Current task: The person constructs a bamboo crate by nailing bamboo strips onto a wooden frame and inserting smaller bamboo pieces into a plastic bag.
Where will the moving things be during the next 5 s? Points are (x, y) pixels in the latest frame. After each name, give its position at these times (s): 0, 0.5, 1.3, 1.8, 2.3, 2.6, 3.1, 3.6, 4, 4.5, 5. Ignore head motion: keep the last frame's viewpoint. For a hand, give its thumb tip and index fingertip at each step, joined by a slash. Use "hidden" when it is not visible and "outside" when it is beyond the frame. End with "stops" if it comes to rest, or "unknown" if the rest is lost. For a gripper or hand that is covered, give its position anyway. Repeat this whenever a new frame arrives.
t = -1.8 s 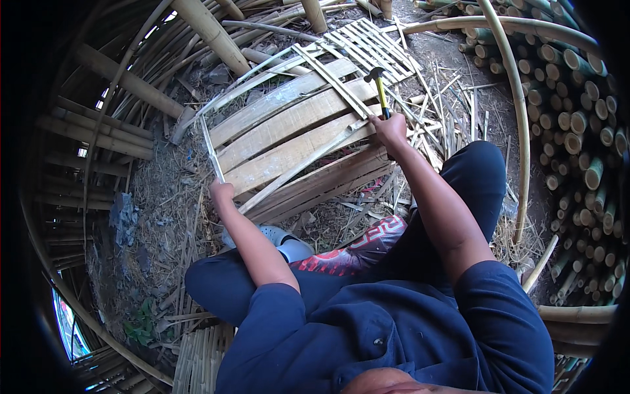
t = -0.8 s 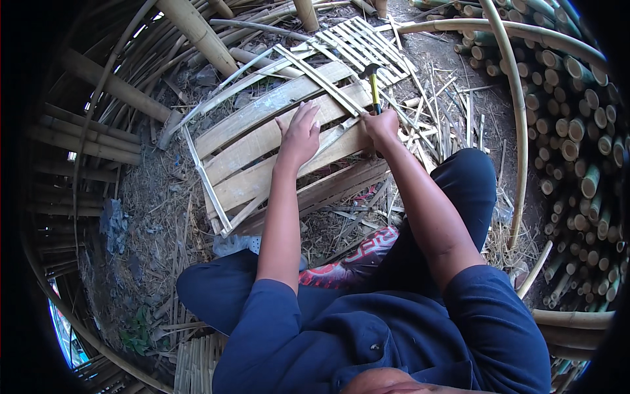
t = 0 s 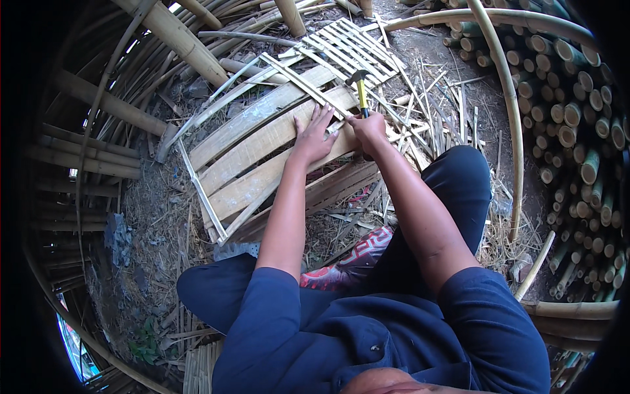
yellow-handled claw hammer: (362, 96) (357, 96) (367, 115) (362, 118) (360, 121) (359, 124) (363, 124) (362, 129) (369, 135) (367, 131) (372, 129)
left hand: (336, 134)/(330, 108) (333, 127)/(333, 110) (328, 119)/(335, 113) (326, 120)/(333, 114) (320, 116)/(319, 99) (321, 117)/(332, 114) (320, 118)/(332, 114) (322, 119)/(332, 114) stops
right hand: (347, 119)/(355, 124) (346, 117)/(355, 125) (380, 132)/(391, 144) (378, 135)/(391, 146) (375, 138)/(387, 146) (376, 139)/(389, 146) (374, 144)/(387, 147) (378, 148)/(390, 153) (383, 150)/(393, 153) (381, 147)/(391, 151) (384, 143)/(395, 151)

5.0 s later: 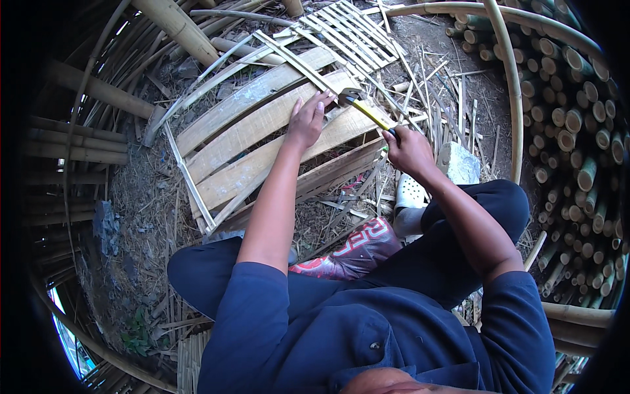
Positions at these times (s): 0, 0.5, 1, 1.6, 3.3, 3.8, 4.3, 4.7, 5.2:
yellow-handled claw hammer: (372, 116) (377, 94) (366, 105) (364, 108) (361, 104) (359, 105) (364, 112) (361, 111) (364, 102)
left hand: (323, 102)/(333, 97) (329, 107)/(334, 98) (326, 107)/(326, 91) (328, 108)/(327, 93) (340, 104)/(334, 102) (339, 104)/(334, 102) (341, 105)/(334, 102) (340, 105)/(334, 102) (328, 103)/(330, 96)
right hand: (385, 133)/(396, 141) (390, 113)/(398, 125) (383, 123)/(394, 133) (383, 127)/(393, 135) (377, 122)/(387, 131) (379, 126)/(389, 135) (379, 127)/(390, 134) (379, 130)/(388, 138) (380, 122)/(389, 134)

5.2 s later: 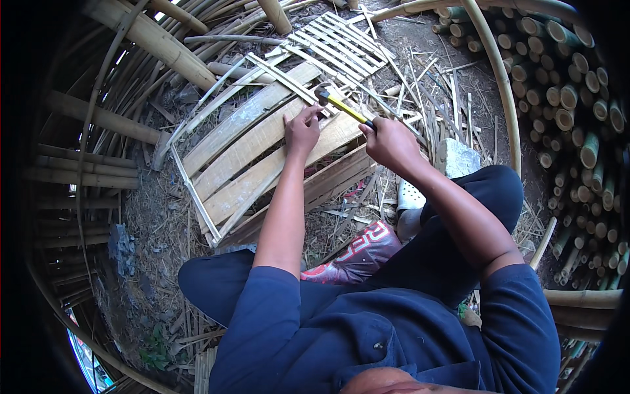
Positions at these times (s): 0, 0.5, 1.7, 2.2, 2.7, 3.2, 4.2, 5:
yellow-handled claw hammer: (348, 110) (351, 110) (348, 116) (358, 123) (363, 123) (362, 120) (360, 120) (356, 107)
right hand: (365, 127)/(377, 138) (367, 127)/(380, 138) (365, 132)/(379, 140) (372, 135)/(385, 136) (379, 136)/(392, 139) (377, 134)/(389, 138) (377, 134)/(386, 141) (374, 122)/(385, 134)

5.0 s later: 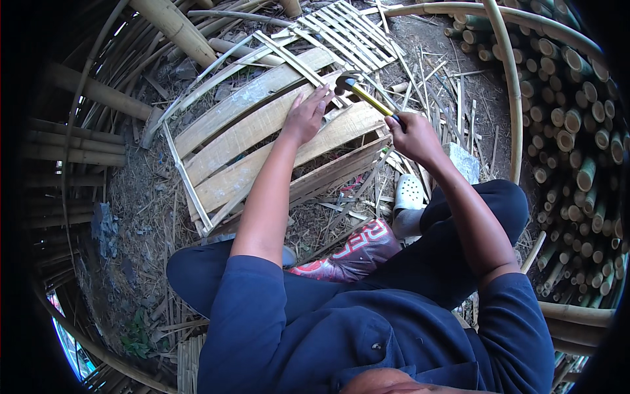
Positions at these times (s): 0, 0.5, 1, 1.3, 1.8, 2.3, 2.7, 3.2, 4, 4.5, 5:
yellow-handled claw hammer: (371, 100) (359, 105) (360, 105) (359, 103) (359, 106) (355, 102) (356, 99) (360, 108) stops
left hand: (325, 103)/(333, 92) (320, 102)/(325, 99) (321, 100)/(327, 94) (319, 99)/(325, 99) (318, 98)/(326, 98) (313, 96)/(325, 98) stops
right hand: (388, 119)/(397, 132) (380, 121)/(392, 132) (380, 121)/(392, 131) (378, 119)/(390, 127) (378, 121)/(391, 129) (371, 118)/(387, 127) (373, 115)/(389, 129) (379, 125)/(394, 136) stops

